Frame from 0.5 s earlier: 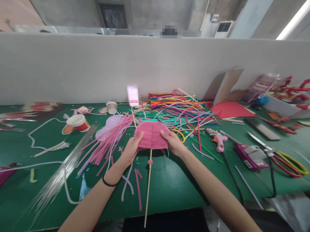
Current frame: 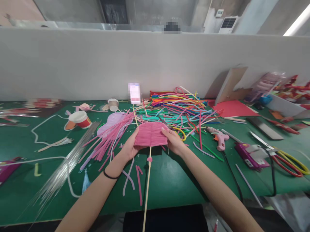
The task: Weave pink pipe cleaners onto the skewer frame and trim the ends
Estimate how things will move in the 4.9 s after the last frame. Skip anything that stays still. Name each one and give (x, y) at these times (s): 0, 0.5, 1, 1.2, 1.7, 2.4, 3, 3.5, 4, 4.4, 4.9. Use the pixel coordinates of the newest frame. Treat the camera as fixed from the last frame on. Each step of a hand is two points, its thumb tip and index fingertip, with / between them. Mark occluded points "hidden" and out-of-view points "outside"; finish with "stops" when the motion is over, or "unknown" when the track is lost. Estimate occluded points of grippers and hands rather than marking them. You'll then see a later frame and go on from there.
pink woven fan on wooden skewer: (151, 135) (153, 137) (175, 126) (169, 128) (157, 135) (157, 135) (152, 134) stops
long pink pipe cleaner: hidden hidden hidden hidden hidden hidden hidden (148, 136) (204, 138) (200, 148) (186, 150)
bunch of pink pipe cleaners: (112, 137) (112, 137) (112, 137) (110, 137) (116, 130) (117, 131) (117, 129) (116, 136) stops
left hand: (141, 129)/(146, 129) (143, 131)/(149, 131) (137, 130)/(138, 127) (128, 128)/(127, 120) (121, 128)/(121, 127) (120, 132)/(121, 132) (120, 124)/(120, 123) (148, 139)/(150, 137) (139, 138)/(136, 141) (146, 149)/(146, 148) (148, 150)/(150, 143)
right hand: (161, 129)/(158, 131) (163, 128)/(160, 129) (186, 120)/(186, 121) (180, 122)/(181, 120) (168, 128)/(167, 124) (168, 129)/(167, 125) (165, 128)/(165, 122) (165, 127)/(161, 130) (203, 135)/(198, 137) (202, 146)/(198, 147) (191, 148)/(187, 149)

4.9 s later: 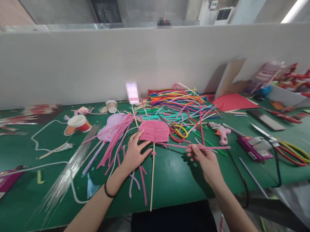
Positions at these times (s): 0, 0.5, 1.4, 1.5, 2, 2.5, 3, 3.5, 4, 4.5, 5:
long pink pipe cleaner: (189, 147) (180, 143) (160, 141) (158, 141) (155, 150) (156, 148) (157, 143) (154, 139) (153, 136) (155, 140) (155, 137)
left hand: (151, 149)/(152, 143) (148, 146)/(150, 144) (143, 142)/(143, 141) (142, 142)/(142, 141) (136, 141)/(135, 140) (138, 156)/(135, 159) (145, 135)/(143, 137) (147, 133)/(149, 131) (150, 130)/(151, 132) (147, 142)/(148, 144) (148, 141)/(151, 138)
right hand: (194, 145)/(190, 146) (185, 138)/(182, 142) (160, 143)/(161, 146) (158, 141)/(159, 145) (159, 143)/(158, 141) (160, 142)/(160, 142) (161, 142)/(160, 139) (160, 141)/(156, 138) (153, 138)/(152, 140) (156, 141)/(154, 139) (156, 141)/(154, 139)

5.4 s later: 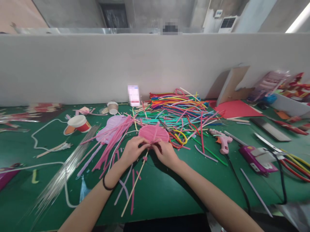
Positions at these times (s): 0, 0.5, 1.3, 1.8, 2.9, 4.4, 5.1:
pink woven fan on wooden skewer: (154, 135) (154, 136) (150, 135) (149, 135) (149, 130) (148, 129) (149, 139)
long pink pipe cleaner: (152, 143) (152, 140) (143, 142) (143, 142) (142, 143) (150, 141) (158, 149)
left hand: (150, 145)/(149, 146) (153, 143)/(151, 139) (135, 132)/(135, 132) (133, 133)/(131, 135) (141, 135)/(142, 135) (143, 140)/(141, 137) (151, 161)/(160, 152)
right hand: (153, 146)/(151, 146) (153, 143)/(154, 150) (156, 148)/(159, 151) (157, 148)/(161, 152) (152, 149)/(151, 149) (165, 133)/(165, 139) (165, 139)/(166, 143)

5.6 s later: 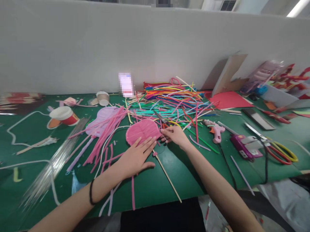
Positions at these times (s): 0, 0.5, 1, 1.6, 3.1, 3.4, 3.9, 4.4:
pink woven fan on wooden skewer: (143, 133) (143, 133) (141, 136) (142, 153) (157, 152) (160, 152) (160, 153) (157, 151)
long pink pipe cleaner: (153, 142) (155, 139) (152, 138) (155, 142) (152, 135) (156, 134) (152, 131) (154, 130)
left hand: (156, 165)/(160, 143) (157, 161)/(159, 142) (158, 132)/(157, 119) (153, 136)/(150, 139) (150, 136)/(147, 137) (152, 140)/(150, 140) (152, 140)/(150, 142) (150, 136)/(148, 140)
right hand: (159, 131)/(161, 133) (158, 133)/(160, 131) (156, 125)/(153, 122) (150, 131)/(146, 127) (158, 133)/(155, 134) (172, 130)/(171, 129) (156, 123)/(154, 126) (166, 122)/(159, 122)

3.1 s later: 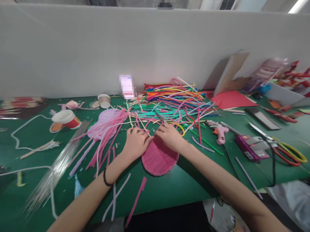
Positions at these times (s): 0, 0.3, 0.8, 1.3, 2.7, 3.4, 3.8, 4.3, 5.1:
pink woven fan on wooden skewer: (159, 155) (162, 154) (162, 156) (159, 154) (145, 137) (149, 135) (149, 137) (149, 139) (143, 129)
long pink pipe cleaner: (154, 137) (158, 136) (154, 133) (156, 132) (149, 121) (160, 125) (167, 135) (170, 140) (162, 129)
left hand: (152, 139)/(149, 140) (154, 142)/(152, 142) (154, 142)/(152, 144) (152, 139)/(150, 142) (140, 132)/(141, 128) (144, 142)/(149, 136) (146, 149)/(156, 143) (150, 156)/(159, 149) (146, 144)/(157, 136)
right hand: (160, 135)/(157, 136) (174, 131)/(173, 131) (158, 125)/(156, 128) (168, 124)/(161, 124) (164, 126)/(163, 129) (164, 121)/(162, 122) (166, 117)/(160, 121) (165, 120)/(164, 124) (168, 142)/(160, 127)

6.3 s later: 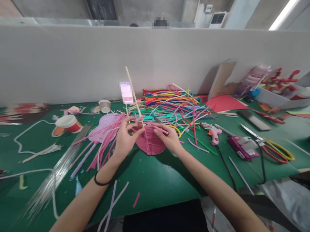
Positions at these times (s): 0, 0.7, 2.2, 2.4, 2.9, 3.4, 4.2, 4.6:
pink woven fan on wooden skewer: (150, 139) (150, 141) (148, 143) stops
left hand: (144, 129)/(137, 120) (146, 132)/(142, 126) (150, 134)/(150, 129) (150, 134)/(150, 130) (149, 133)/(148, 131) stops
right hand: (154, 131)/(151, 125) (153, 134)/(152, 132) (160, 133)/(158, 133) (159, 132)/(160, 130) (160, 130)/(157, 128) (155, 130)/(152, 127) (155, 129)/(154, 131) (154, 129)/(154, 132)

